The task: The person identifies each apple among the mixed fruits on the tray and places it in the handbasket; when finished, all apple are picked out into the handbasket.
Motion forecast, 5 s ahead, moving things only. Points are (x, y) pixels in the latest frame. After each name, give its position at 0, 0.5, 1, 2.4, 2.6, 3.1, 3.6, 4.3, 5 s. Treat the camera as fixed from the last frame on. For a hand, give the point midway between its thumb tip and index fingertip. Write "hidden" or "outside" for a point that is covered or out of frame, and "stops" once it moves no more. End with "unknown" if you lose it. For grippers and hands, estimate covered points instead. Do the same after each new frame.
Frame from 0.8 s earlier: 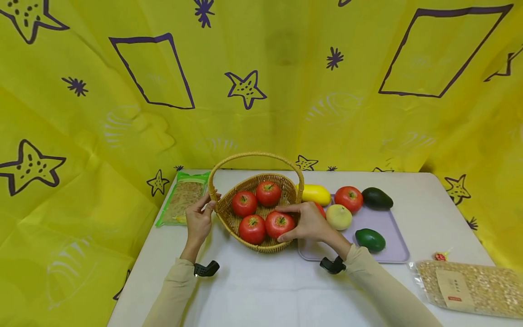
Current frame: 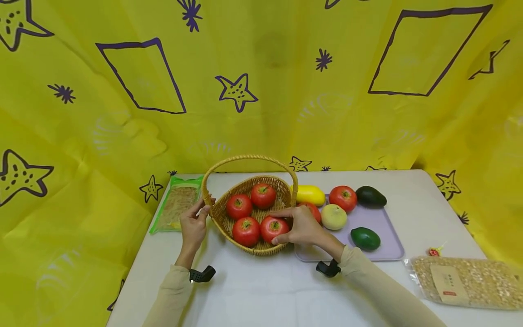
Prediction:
red apple: (342, 199) (342, 199) (342, 199) (343, 199) (342, 199) (343, 199) (342, 199) (342, 191) (330, 195)
right hand: (274, 228) (274, 225) (275, 222) (346, 193) (345, 192) (347, 199) (344, 200) (343, 191) (334, 194)

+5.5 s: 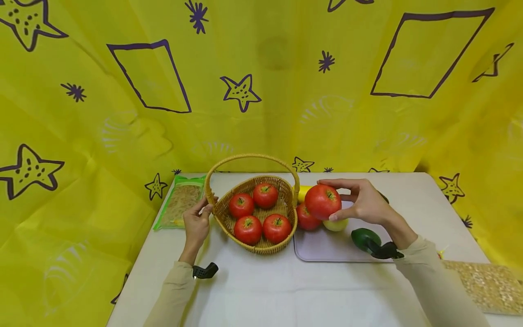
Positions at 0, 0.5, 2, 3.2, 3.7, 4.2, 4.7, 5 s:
red apple: (323, 202) (309, 208) (240, 208) (228, 210) stops
right hand: (329, 200) (314, 205) (242, 208) (230, 208) stops

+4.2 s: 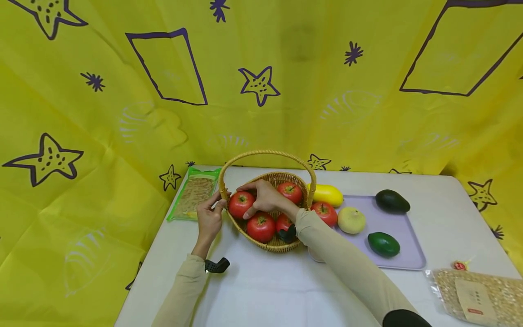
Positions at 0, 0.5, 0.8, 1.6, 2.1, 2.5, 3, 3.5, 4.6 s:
red apple: (324, 215) (324, 215) (324, 215) (324, 215) (324, 215) (326, 216) (325, 217) (324, 217) (330, 203)
right hand: (244, 204) (244, 207) (247, 204) (312, 217) (328, 213) (323, 213) (322, 218) (322, 220) (331, 204)

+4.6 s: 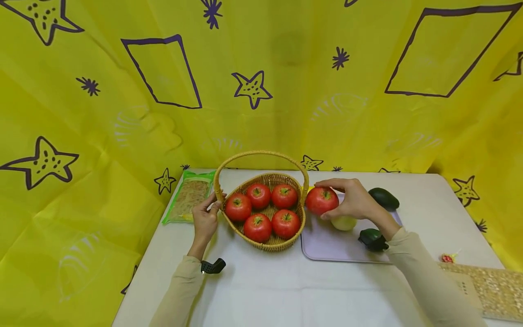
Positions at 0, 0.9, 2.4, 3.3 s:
red apple: (321, 201) (321, 194) (273, 203) (268, 203)
right hand: (323, 203) (323, 194) (273, 202) (268, 201)

